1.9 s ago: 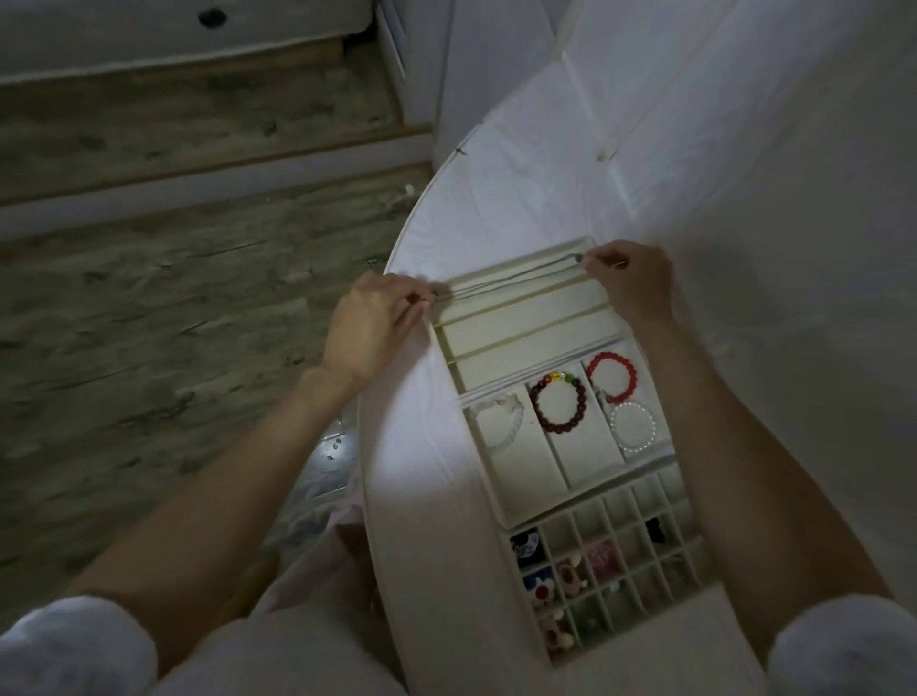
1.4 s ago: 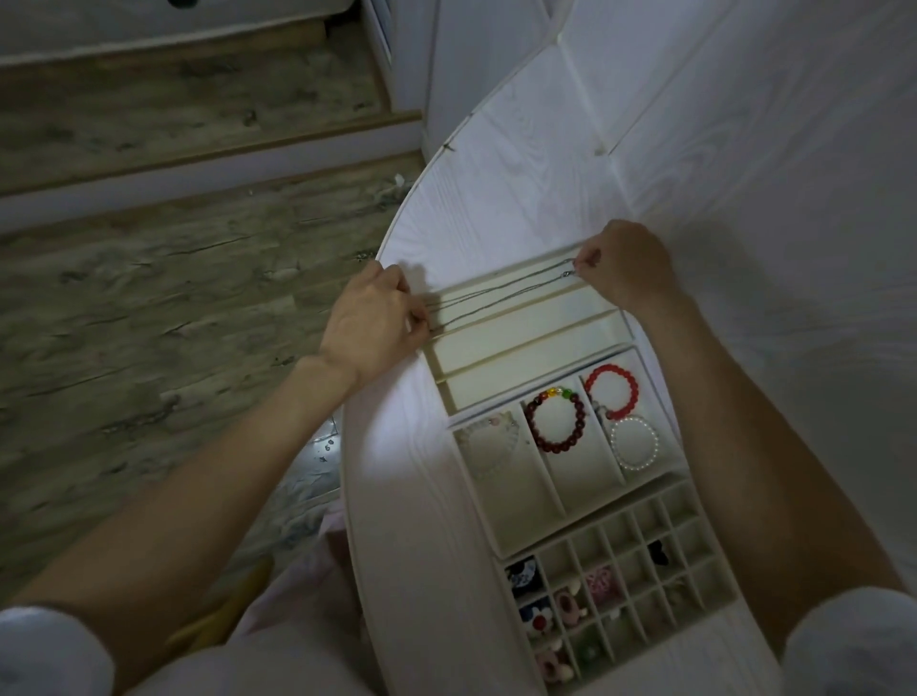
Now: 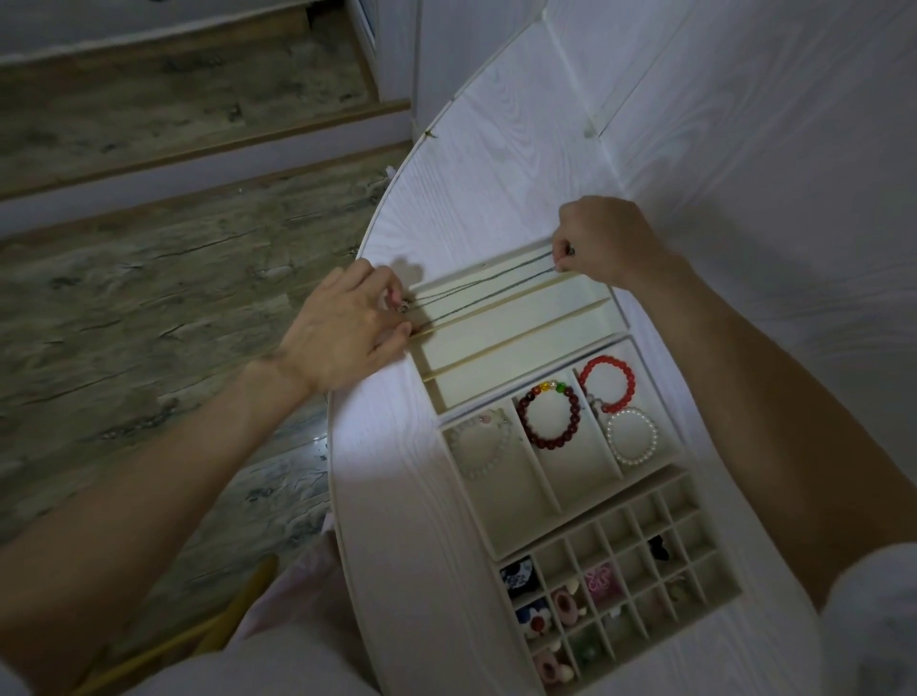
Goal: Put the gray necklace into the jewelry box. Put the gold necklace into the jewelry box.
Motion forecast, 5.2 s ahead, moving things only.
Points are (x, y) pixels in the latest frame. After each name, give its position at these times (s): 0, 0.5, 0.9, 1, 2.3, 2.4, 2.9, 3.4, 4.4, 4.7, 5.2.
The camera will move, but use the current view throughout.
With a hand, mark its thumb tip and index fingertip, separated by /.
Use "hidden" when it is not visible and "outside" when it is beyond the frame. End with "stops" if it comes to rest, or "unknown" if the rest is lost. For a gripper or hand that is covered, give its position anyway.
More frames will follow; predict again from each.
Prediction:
gold necklace with dark pendant: hidden hidden hidden hidden outside outside outside outside outside outside (543, 409)
left hand: (410, 318)/(399, 325) (415, 312)/(400, 316) (425, 368)/(418, 370) (466, 428)/(465, 428) outside outside outside outside outside (508, 635)/(522, 632) (434, 407)/(447, 397)
right hand: (560, 258)/(563, 260) (572, 249)/(574, 253) (610, 310)/(592, 295) (644, 418)/(627, 394) outside outside outside outside outside (749, 642)/(736, 642) (637, 376)/(643, 353)

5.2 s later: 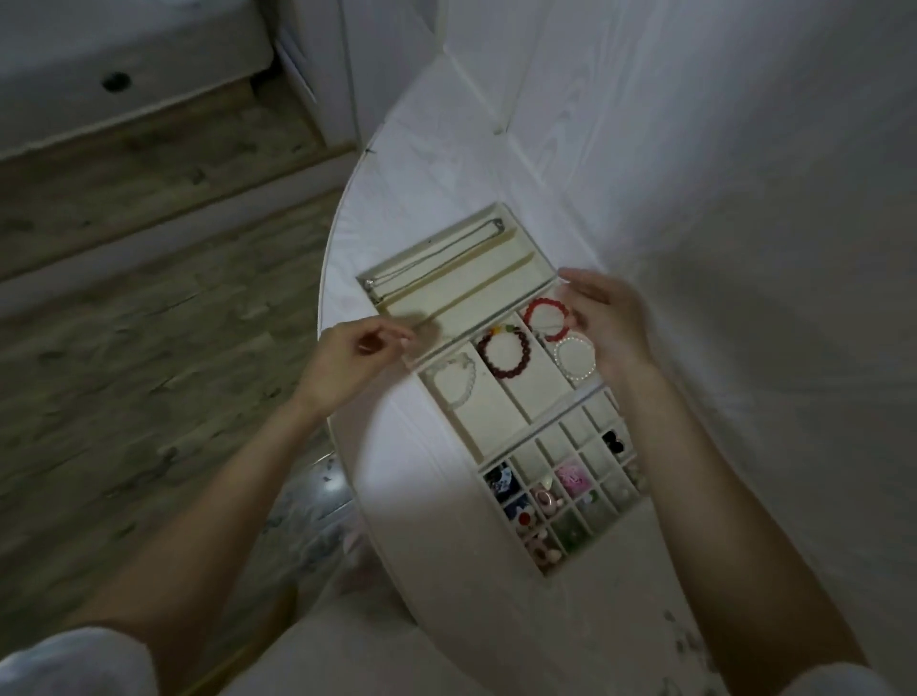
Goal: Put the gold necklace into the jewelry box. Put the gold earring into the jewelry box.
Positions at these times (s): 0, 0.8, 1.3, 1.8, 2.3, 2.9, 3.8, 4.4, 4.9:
gold necklace with dark pendant: (484, 319) (425, 300) (457, 261) (460, 277) (459, 279) (455, 277) stops
left hand: (406, 345)/(415, 335) (405, 266)/(411, 255) (407, 301)/(405, 294) (400, 303)/(396, 299) (401, 309)/(392, 309) (383, 311)/(380, 311) (513, 397)/(515, 393) (616, 658)/(639, 630) (635, 653)/(648, 623)
right hand: (558, 293)/(559, 275) (408, 290)/(401, 292) (502, 239)/(499, 244) (512, 239)/(509, 229) (501, 242)/(509, 227) (513, 231)/(513, 227) (624, 407)/(613, 395) outside/(671, 688) (692, 687)/(693, 666)

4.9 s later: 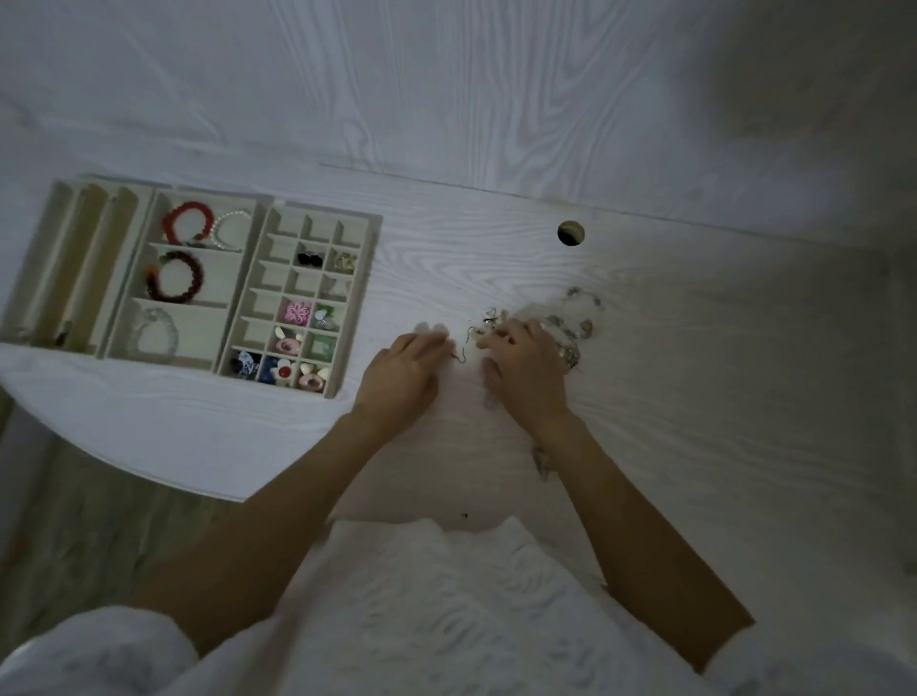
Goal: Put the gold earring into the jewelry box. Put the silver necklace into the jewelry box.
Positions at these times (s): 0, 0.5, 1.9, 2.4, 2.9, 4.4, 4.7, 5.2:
gold dangling earring: (466, 346) (440, 368) (360, 309) (268, 289) (241, 338) (250, 335) stops
silver necklace: (490, 397) (490, 397) (490, 397) (490, 397) (490, 397) (490, 397) (490, 397) (453, 376)
left hand: (431, 379)/(445, 353) (400, 390)/(418, 365) (324, 392)/(322, 381) (230, 378)/(214, 359) (234, 377)/(217, 355) (266, 374)/(252, 357) (329, 386)/(328, 367) (329, 386)/(329, 361)
right hand: (494, 361)/(489, 348) (494, 346)/(484, 334) (364, 306)/(360, 310) (258, 278)/(248, 280) (238, 334)/(236, 330) (293, 331)/(287, 328) (488, 381)/(487, 370) (460, 380)/(453, 375)

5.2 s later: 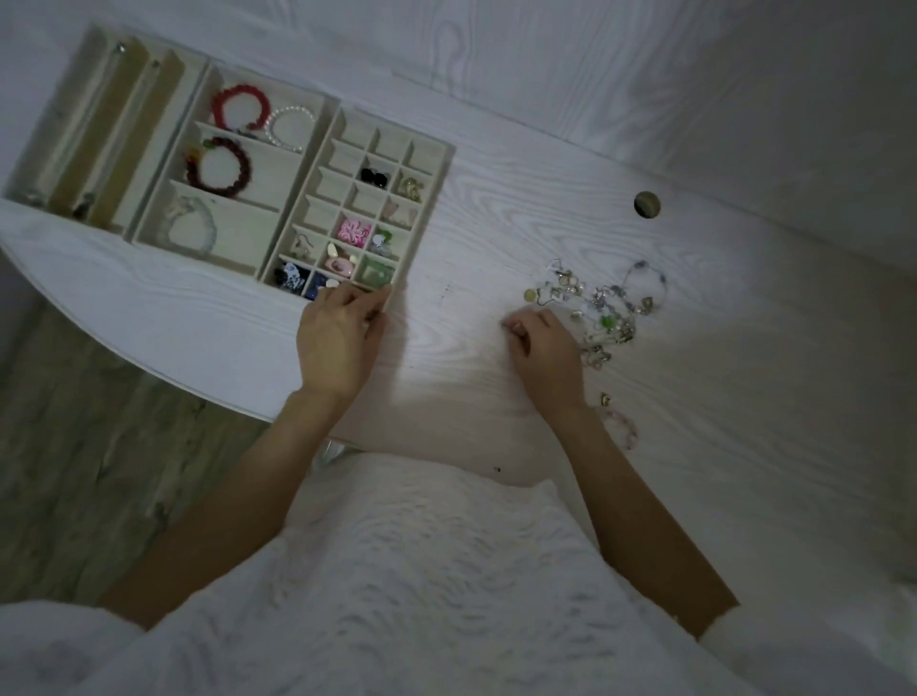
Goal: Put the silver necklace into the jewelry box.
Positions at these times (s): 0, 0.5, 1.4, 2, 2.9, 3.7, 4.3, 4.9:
silver necklace: (509, 329) (528, 333) (562, 318) (337, 255) (122, 89) (147, 143) stops
left hand: (378, 316)/(381, 290) (376, 314)/(381, 290) (561, 304)/(567, 308) (233, 256)/(240, 268) (33, 155)/(45, 161) (82, 209)/(108, 224) stops
right hand: (514, 334)/(507, 328) (549, 347)/(549, 340) (588, 298)/(591, 299) (447, 248)/(436, 249) (189, 3)/(192, 7) (187, 63)/(178, 66) (162, 80)/(194, 98) (157, 54)/(185, 81)

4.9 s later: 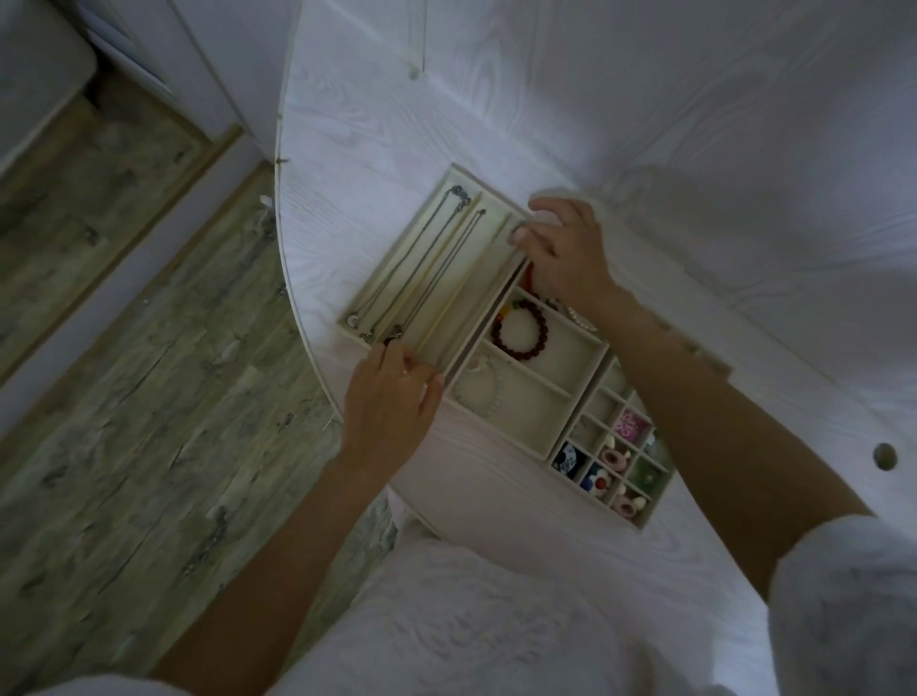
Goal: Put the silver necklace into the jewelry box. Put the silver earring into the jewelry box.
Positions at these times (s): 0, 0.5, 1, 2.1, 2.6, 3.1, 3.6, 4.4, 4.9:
silver earring: hidden hidden hidden (771, 492) (735, 393) (703, 367) (694, 361) stops
left hand: (434, 371)/(427, 378) (659, 501)/(656, 471) (683, 559)/(696, 507) (696, 549)/(696, 514) (636, 430)/(619, 398) (595, 392)/(588, 373) (589, 387)/(586, 368) (625, 408)/(621, 388) (668, 459)/(669, 434)
right hand: (519, 231)/(514, 243) (746, 529)/(737, 508) (836, 572)/(828, 542) (774, 493)/(769, 486) (737, 388)/(737, 386) (726, 374)/(709, 365) (714, 363)/(698, 354) (728, 379)/(713, 365) (779, 536)/(788, 515)

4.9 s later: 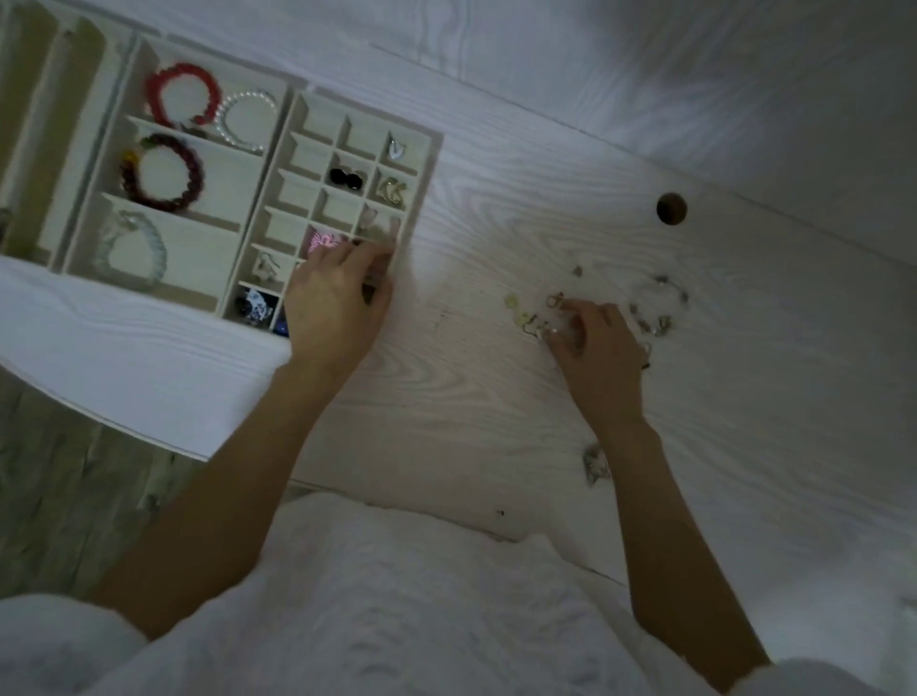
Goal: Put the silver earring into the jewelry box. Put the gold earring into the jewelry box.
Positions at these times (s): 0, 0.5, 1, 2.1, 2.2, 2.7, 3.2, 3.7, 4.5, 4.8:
small gold earring: (556, 300) (560, 301) (576, 276) (349, 144) (356, 139) (358, 144) (348, 133) stops
left hand: (382, 275)/(382, 248) (385, 270)/(384, 242) (383, 275)/(386, 249) (253, 221)/(248, 209) (251, 221)/(247, 210) (252, 224)/(246, 210) (251, 224)/(248, 210) (381, 265)/(368, 245) (388, 269)/(386, 254) (387, 271)/(385, 256)
right hand: (552, 330)/(564, 305) (560, 302)/(562, 289) (577, 273)/(572, 273) (369, 130)/(357, 143) (375, 119)/(367, 128) (358, 125)/(362, 126) (348, 118)/(348, 121) (553, 287)/(555, 276) (546, 297)/(553, 299) (547, 295)/(552, 295)

